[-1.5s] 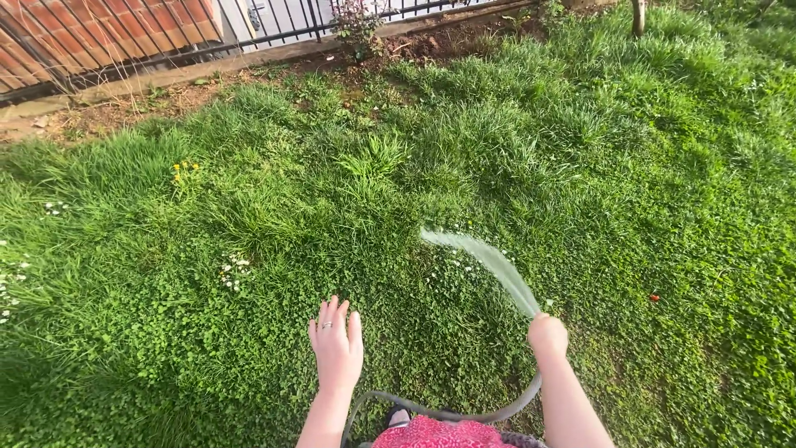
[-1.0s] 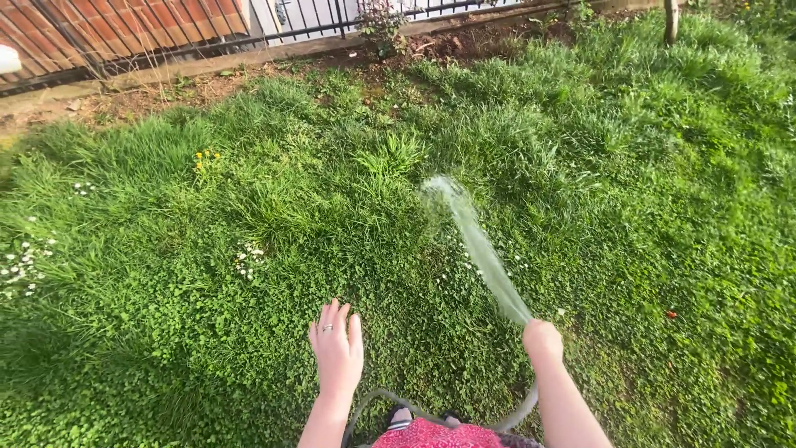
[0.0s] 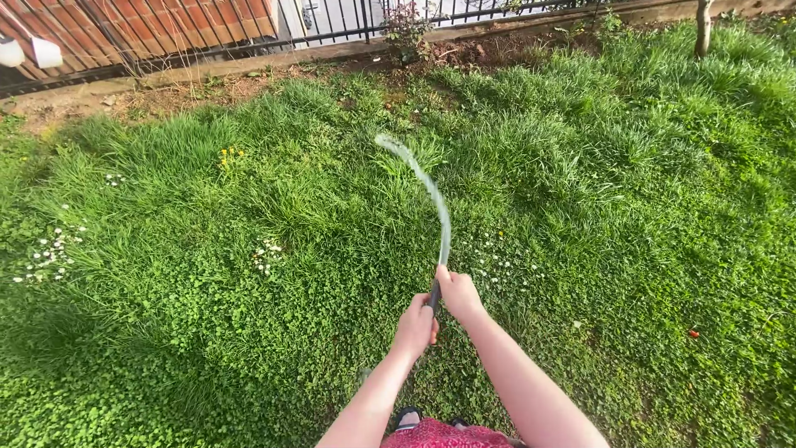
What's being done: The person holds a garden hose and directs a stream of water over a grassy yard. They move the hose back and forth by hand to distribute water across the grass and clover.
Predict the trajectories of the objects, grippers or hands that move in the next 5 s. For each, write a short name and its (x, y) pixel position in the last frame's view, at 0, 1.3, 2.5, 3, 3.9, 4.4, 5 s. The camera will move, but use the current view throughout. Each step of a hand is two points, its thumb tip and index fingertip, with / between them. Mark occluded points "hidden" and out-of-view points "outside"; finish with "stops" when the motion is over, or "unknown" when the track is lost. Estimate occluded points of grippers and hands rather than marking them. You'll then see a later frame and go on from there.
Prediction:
grey garden hose: (435, 296) (411, 270) (453, 299) (451, 300) (468, 295) (448, 289) (390, 301)
left hand: (430, 311)/(434, 299) (410, 277)/(417, 262) (452, 308)/(456, 296) (452, 308)/(450, 290) (466, 306)/(473, 296) (444, 296)/(450, 286) (394, 307)/(398, 300)
right hand: (434, 275)/(435, 290) (556, 347)/(554, 348) (582, 310)/(612, 296) (573, 314)/(598, 302) (583, 333)/(605, 322) (570, 332)/(594, 316) (543, 313)/(573, 297)

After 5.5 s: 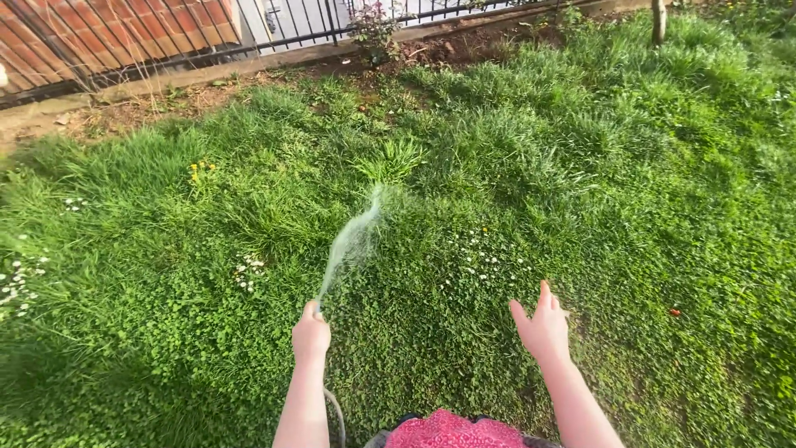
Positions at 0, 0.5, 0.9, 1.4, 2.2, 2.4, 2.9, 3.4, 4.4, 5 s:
grey garden hose: (337, 409) (282, 397) (267, 424) (273, 447) outside outside outside outside outside (275, 431)
left hand: (320, 315)/(321, 307) (319, 327)/(322, 319) (312, 353)/(312, 338) (308, 369)/(303, 356) (296, 382)/(293, 371) (292, 385)/(289, 375) (276, 407)/(275, 399) (258, 421)/(252, 413) (296, 394)/(299, 384) (340, 370)/(346, 362)
right hand: (512, 304)/(545, 287) (451, 309)/(470, 285) (451, 307)/(470, 284) (451, 301)/(466, 277) (432, 296)/(442, 273) (427, 296)/(438, 273) (421, 300)/(432, 276) (424, 301)/(435, 276) (428, 304)/(438, 281) (468, 311)/(485, 289)

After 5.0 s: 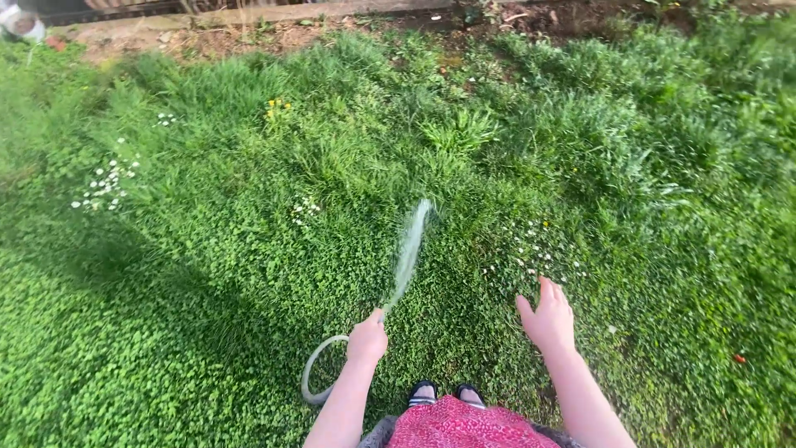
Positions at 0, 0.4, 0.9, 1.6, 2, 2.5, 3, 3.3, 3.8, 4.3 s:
grey garden hose: (311, 361) (329, 337) (360, 337) (464, 435) outside outside outside outside outside outside
left hand: (379, 324)/(384, 317) (411, 311)/(418, 304) (451, 319)/(457, 311) (588, 390)/(554, 359) (646, 444)/(595, 390) (601, 431)/(593, 419) (519, 401)/(521, 393) (512, 396)/(514, 386) outside/(604, 425) outside
right hand: (518, 299)/(540, 282) (551, 337)/(579, 326) (584, 371)/(620, 363) (610, 407)/(595, 404) (645, 418)/(625, 418) (736, 446)/(719, 436) outside outside outside outside

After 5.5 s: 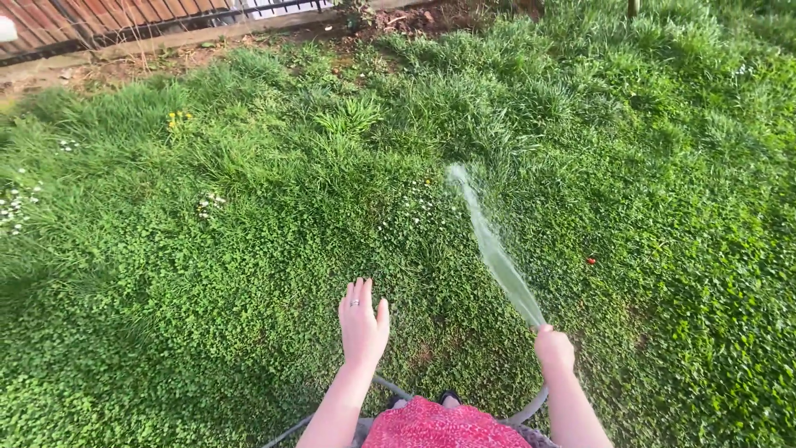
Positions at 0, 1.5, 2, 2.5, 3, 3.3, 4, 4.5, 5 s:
grey garden hose: (531, 408) (508, 398) (500, 394) (497, 387) (481, 379) (490, 380) (512, 402) (518, 404) (529, 415)
left hand: (383, 298)/(369, 279) (331, 299)/(327, 287) (330, 296)/(323, 285) (328, 295)/(321, 284) (323, 299)/(316, 288) (320, 301)/(313, 289) (353, 287)/(347, 274) (367, 286)/(362, 272) (379, 283)/(374, 271)
right hand: (547, 324)/(545, 349) (503, 306)/(507, 332) (497, 308)/(498, 330) (499, 299)/(497, 324) (509, 299)/(511, 308) (523, 313)/(529, 316) (551, 328)/(546, 345) (583, 340)/(578, 357) (593, 353)/(583, 374)

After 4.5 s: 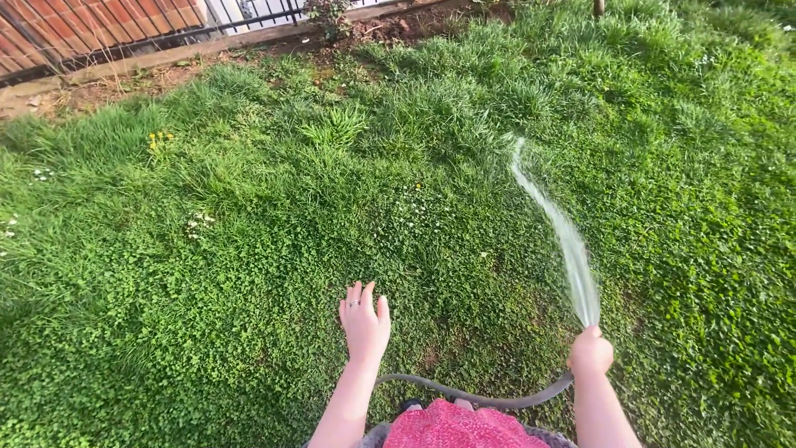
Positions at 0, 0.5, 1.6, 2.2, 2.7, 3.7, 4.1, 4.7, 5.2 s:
grey garden hose: (535, 399) (547, 409) outside outside outside outside outside outside outside
left hand: (381, 295)/(373, 282) (392, 292)/(385, 280) (470, 276)/(461, 265) (552, 297)/(539, 291) (607, 293)/(591, 287) (587, 195)/(579, 195) (593, 190)/(586, 190) (640, 196)/(635, 196) (665, 220)/(652, 217)
right hand: (592, 331)/(589, 347) (602, 342)/(594, 363) outside outside outside outside outside outside outside

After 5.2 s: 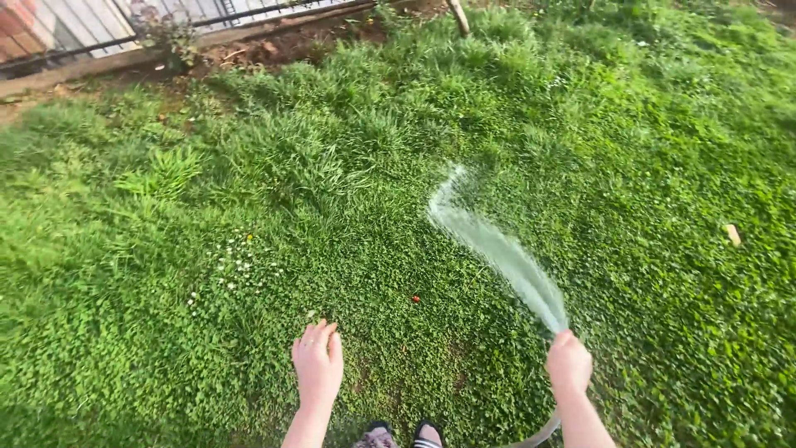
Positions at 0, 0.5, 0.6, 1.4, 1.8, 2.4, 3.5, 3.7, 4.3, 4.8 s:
grey garden hose: (544, 433) (514, 434) (513, 434) (506, 429) (510, 432) (517, 441) (519, 441) (515, 438) (522, 439) (513, 440)
left hand: (335, 334)/(336, 325) (335, 316)/(327, 301) (329, 318)/(322, 302) (316, 324)/(313, 309) (314, 326)/(313, 311) (317, 331)/(316, 317) stops
right hand: (563, 336)/(556, 349) (547, 331)/(533, 352) (539, 334)/(529, 353) (548, 332)/(531, 347) (551, 334)/(535, 353) (551, 342)/(547, 353) (533, 345)/(538, 346) (526, 342)/(529, 348) (564, 357)/(559, 372) (572, 360)/(556, 375)

